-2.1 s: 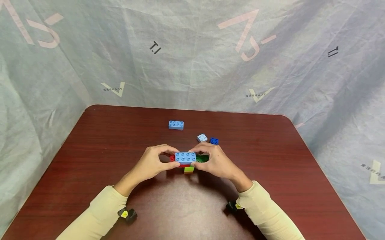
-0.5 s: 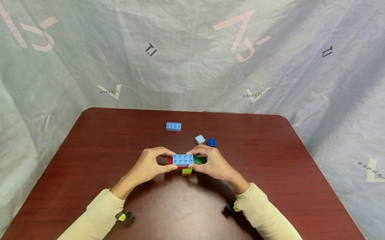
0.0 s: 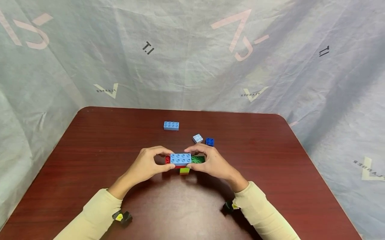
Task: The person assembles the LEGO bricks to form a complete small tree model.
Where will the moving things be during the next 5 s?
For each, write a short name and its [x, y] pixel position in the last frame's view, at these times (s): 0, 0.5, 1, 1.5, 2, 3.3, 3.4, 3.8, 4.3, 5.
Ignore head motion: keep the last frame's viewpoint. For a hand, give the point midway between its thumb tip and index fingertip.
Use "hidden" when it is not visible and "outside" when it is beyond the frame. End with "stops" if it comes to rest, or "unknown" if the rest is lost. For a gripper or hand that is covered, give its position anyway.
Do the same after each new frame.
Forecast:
dark blue square brick: [210, 142] [210, 142] [209, 143] [209, 142] [211, 142] [197, 158] stops
right hand: [189, 159] [208, 141] [215, 140] [215, 142] [215, 142] [201, 159] stops

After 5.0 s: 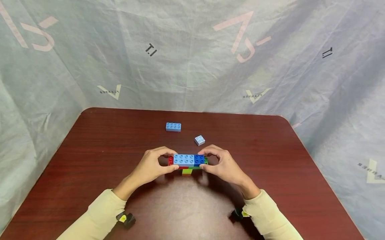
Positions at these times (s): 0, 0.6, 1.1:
left hand: [180, 162] [171, 141] [168, 125]

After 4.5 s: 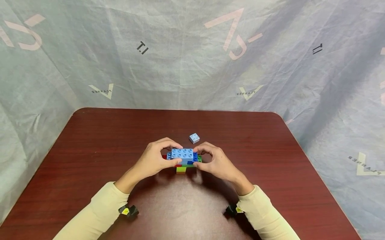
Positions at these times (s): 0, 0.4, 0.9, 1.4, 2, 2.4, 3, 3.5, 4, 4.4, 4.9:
right hand: [195, 159] [194, 159] [193, 159] [190, 156] [190, 157] [190, 157] [190, 157] [190, 158] [191, 157] [200, 143] [199, 133]

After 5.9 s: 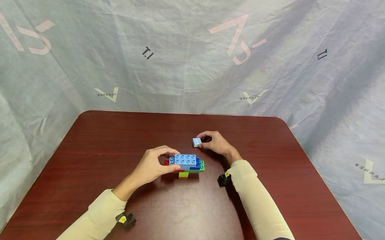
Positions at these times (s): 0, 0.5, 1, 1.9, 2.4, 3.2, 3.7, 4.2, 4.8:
multicolored LEGO tree model: [184, 169] [184, 168] [185, 169] [184, 169] [185, 169] [185, 169] [185, 168] [186, 167] [189, 150]
dark blue square brick: [198, 163] [198, 163] [198, 163] [198, 163] [198, 163] [198, 163] [197, 164] [199, 163] [198, 144]
light blue long brick: [185, 161] [185, 160] [186, 161] [184, 162] [185, 163] [185, 162] [186, 162] [187, 160] [190, 138]
pale blue square brick: [197, 142] [197, 139] [196, 143] [186, 156] [186, 157] [186, 156] [187, 157] [188, 155] [190, 132]
left hand: [182, 161] [183, 162] [183, 162] [183, 161] [183, 161] [178, 164] [174, 166] [174, 165] [178, 145]
right hand: [200, 142] [200, 140] [199, 145] [189, 159] [190, 159] [190, 160] [199, 164] [203, 165] [205, 145]

